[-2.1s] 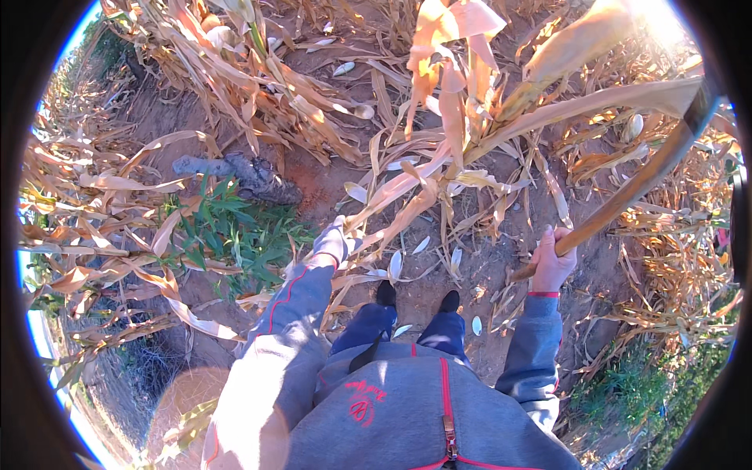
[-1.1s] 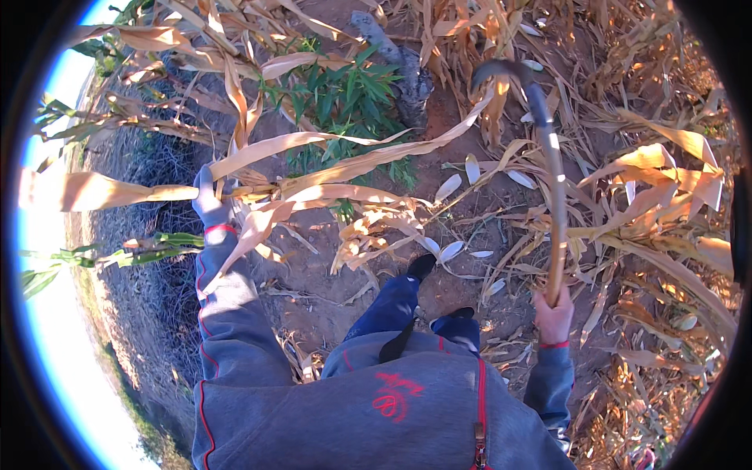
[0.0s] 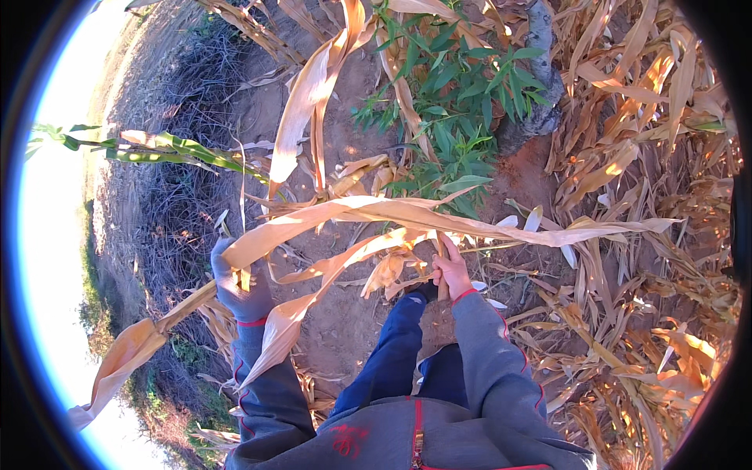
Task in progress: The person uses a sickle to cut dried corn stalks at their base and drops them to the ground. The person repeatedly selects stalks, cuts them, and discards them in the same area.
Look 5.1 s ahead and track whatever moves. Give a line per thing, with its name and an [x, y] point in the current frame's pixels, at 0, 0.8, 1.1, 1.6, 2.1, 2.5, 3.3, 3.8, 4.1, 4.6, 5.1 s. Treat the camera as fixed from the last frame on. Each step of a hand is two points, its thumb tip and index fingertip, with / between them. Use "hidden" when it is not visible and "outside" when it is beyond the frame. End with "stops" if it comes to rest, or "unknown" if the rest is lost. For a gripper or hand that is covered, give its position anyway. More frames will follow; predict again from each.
sickle with wooden handle: [438, 235] [467, 254] [443, 262] [478, 302] [515, 346] [531, 419] [533, 343] [532, 366] [522, 355] [534, 428] hidden
bunch of dried corn stalks: [276, 229] [229, 317] [334, 322] [419, 288] [395, 321] outside [653, 365] [620, 367] [614, 348] [607, 360] [208, 352]
left hand: [234, 253]/[236, 241] [153, 336]/[163, 329] [335, 296]/[317, 262] [409, 240]/[404, 234] [351, 252]/[350, 238] [638, 422]/[647, 404] [693, 315]/[693, 299] [664, 316]/[658, 293] [637, 304]/[628, 278] [612, 325]/[601, 298] [107, 320]/[106, 301]
right hand: [437, 258]/[443, 237] [459, 313]/[461, 292] [446, 320]/[446, 299] [423, 340]/[420, 322] [484, 416]/[488, 399] [497, 438]/[513, 429] [507, 352]/[519, 340] [505, 373]/[519, 363] [497, 358]/[511, 349] [516, 420]/[523, 417] [494, 428]/[495, 427]

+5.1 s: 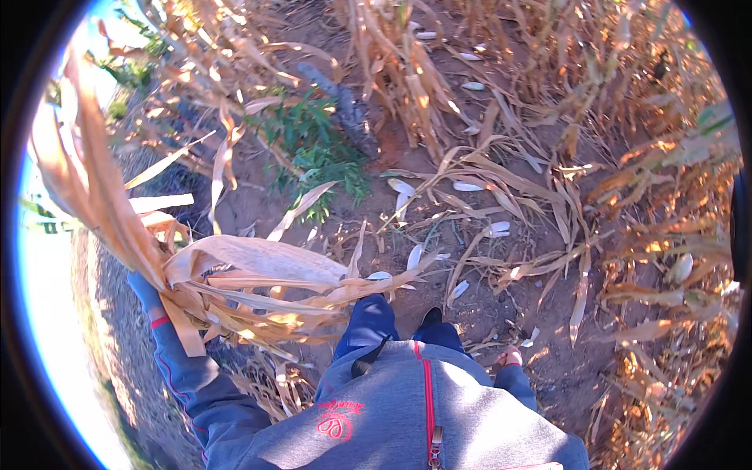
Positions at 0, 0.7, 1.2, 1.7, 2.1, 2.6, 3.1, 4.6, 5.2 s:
sickle with wooden handle: hidden hidden hidden hidden hidden [385, 315] [374, 367] [343, 438] [347, 449]
bunch of dried corn stalks: [200, 288] [236, 441] [221, 455] outside outside outside [276, 456] stops
left hand: [145, 262]/[144, 264] [203, 429]/[206, 434] [201, 443]/[199, 448] outside unknown
right hand: [508, 347]/[509, 346] [524, 310]/[523, 300] [491, 293]/[491, 285] [430, 281]/[426, 269] [414, 302]/[402, 294] [423, 336]/[414, 330] [420, 408]/[409, 386] unknown

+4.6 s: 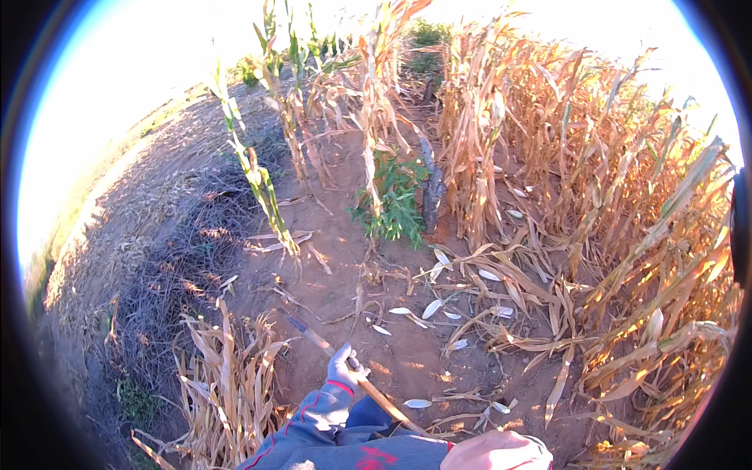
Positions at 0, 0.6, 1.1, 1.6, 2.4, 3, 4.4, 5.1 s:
sickle with wooden handle: [347, 364] [344, 377] [354, 386] [470, 404] outside hidden hidden hidden
left hand: [347, 345]/[352, 354] [349, 360]/[352, 367] [348, 360]/[352, 370] [474, 354]/[466, 366] unknown
right hand: outside outside outside [481, 459]/[493, 462] outside outside unknown

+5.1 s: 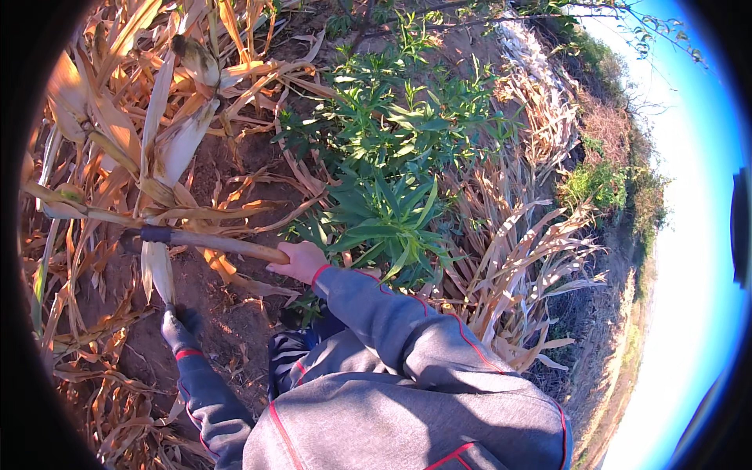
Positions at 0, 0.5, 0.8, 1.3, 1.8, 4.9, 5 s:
sickle with wooden handle: [206, 241] [212, 196] [220, 174] [173, 152] [218, 225] [305, 27] [299, 36]
ear of corn in pale husk: [157, 270] [170, 259] [171, 261] [236, 327] hidden hidden hidden
left hand: [167, 300]/[180, 305] [184, 295]/[191, 290] [189, 294]/[199, 286] [237, 331]/[243, 321] outside [225, 256]/[227, 255] [220, 226]/[217, 227]
right hand: [270, 271]/[284, 259] [273, 225]/[277, 216] [284, 198]/[286, 191] [250, 184]/[259, 179] [291, 224]/[290, 214] [319, 102]/[329, 108] [315, 98]/[326, 104]

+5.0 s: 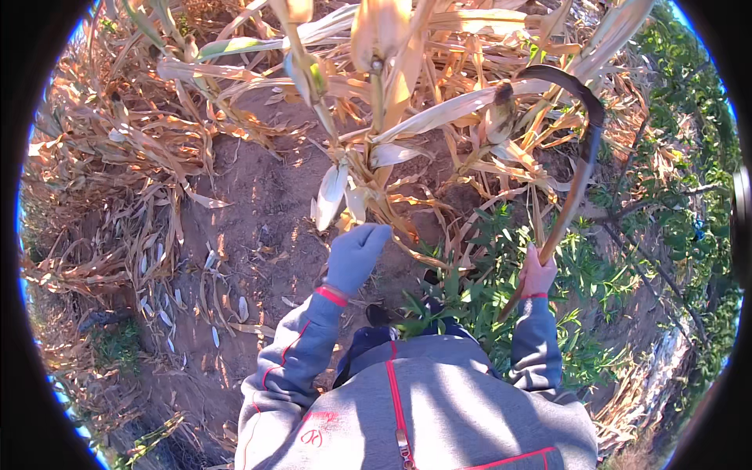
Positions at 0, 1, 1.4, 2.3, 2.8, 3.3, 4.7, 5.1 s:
sickle with wooden handle: [573, 194] [605, 157] [581, 155] [451, 275] [442, 254] [451, 237] [485, 253] [474, 235]
bunch of corn stalks with empty husks: [358, 147] [358, 147] [358, 147] [358, 147] [358, 147] [358, 141] [360, 180] [492, 125]
ear of corn with dark silk: [501, 114] [458, 163] [462, 173] [117, 293] hidden hidden hidden hidden
left hand: [379, 236]/[378, 230] [432, 181]/[426, 193] [443, 196]/[452, 218] [112, 304]/[127, 308] [266, 232]/[248, 198] [382, 97]/[326, 73] [338, 119]/[350, 118] [539, 92]/[524, 66]
right hand: [528, 247]/[527, 259] [537, 215]/[539, 221] [524, 231]/[528, 236] [476, 308]/[480, 303] [463, 320]/[465, 313] [461, 294]/[468, 271] [460, 288]/[470, 274] [458, 251]/[462, 240]

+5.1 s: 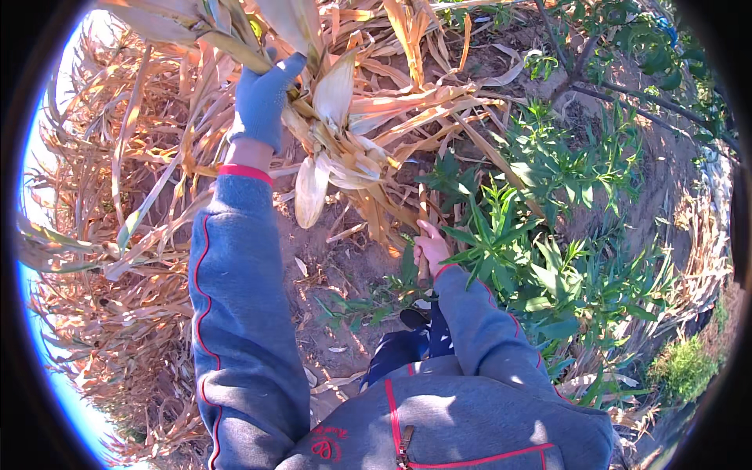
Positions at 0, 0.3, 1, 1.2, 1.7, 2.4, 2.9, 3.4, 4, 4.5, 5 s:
sickle with wooden handle: [423, 211] [408, 219] [469, 188] [464, 153] [445, 170] [452, 194] hidden hidden [315, 313] [258, 270] [275, 100]
bunch of corn stalks with empty husks: [315, 123] [344, 117] [269, 134] [349, 57] [415, 19] [292, 153] [270, 416] outside outside outside outside
left hand: [295, 61]/[274, 48] [357, 56]/[350, 51] [247, 66]/[249, 54] outside outside [245, 129]/[239, 116] outside/[239, 464] outside outside [361, 450]/[366, 446] [243, 301]/[250, 297]
right hand: [415, 241]/[416, 223] [401, 241]/[400, 225] [438, 241]/[454, 220] [441, 201]/[453, 182] [440, 217]/[444, 196] [449, 232]/[455, 211] [427, 240]/[423, 220] [367, 213]/[356, 207] [354, 303]/[341, 302] [366, 305]/[333, 280] [329, 167]/[335, 159]

